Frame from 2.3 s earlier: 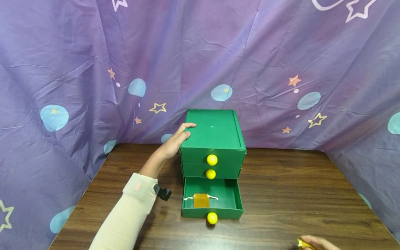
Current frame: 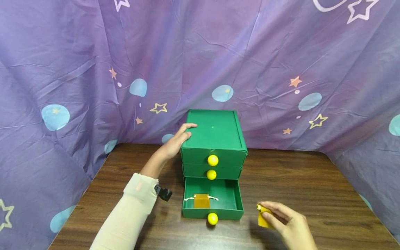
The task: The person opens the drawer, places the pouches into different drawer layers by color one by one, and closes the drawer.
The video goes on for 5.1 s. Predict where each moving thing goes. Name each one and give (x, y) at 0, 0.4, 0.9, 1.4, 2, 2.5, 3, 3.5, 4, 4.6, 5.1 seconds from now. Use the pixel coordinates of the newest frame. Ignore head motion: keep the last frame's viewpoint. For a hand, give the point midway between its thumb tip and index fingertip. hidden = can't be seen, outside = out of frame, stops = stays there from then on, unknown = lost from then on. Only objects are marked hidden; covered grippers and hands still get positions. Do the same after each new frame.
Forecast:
yellow drawstring pouch: (265, 217) (258, 211) (246, 203) (240, 200) (234, 197) (230, 196) (215, 201) stops
right hand: (265, 207) (258, 200) (248, 193) (242, 190) (235, 188) (231, 187) (231, 187) (231, 190) (232, 201) (231, 214) (228, 220)

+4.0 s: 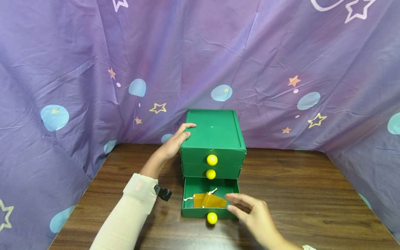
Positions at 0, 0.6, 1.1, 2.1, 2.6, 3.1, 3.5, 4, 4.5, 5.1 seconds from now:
right hand: (231, 200) (230, 214) (228, 219) (222, 217) (218, 214) (216, 215) (216, 214) (216, 213) (215, 210) (215, 207)

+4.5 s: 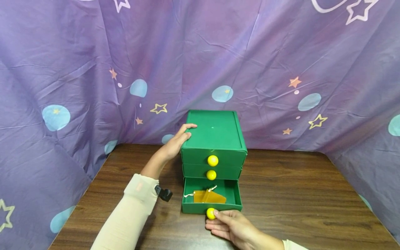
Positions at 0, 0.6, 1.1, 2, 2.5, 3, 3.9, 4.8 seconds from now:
green drawer with yellow knob: (212, 199) (211, 195) (211, 193) (210, 190) (211, 189) (211, 187) (210, 185) (211, 183)
right hand: (216, 211) (215, 207) (214, 205) (214, 201) (214, 198) (215, 194) (215, 189) (215, 186)

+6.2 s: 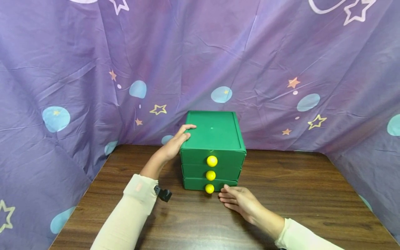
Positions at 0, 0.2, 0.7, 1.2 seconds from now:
right hand: (228, 187) (232, 186) (245, 184) (252, 170)

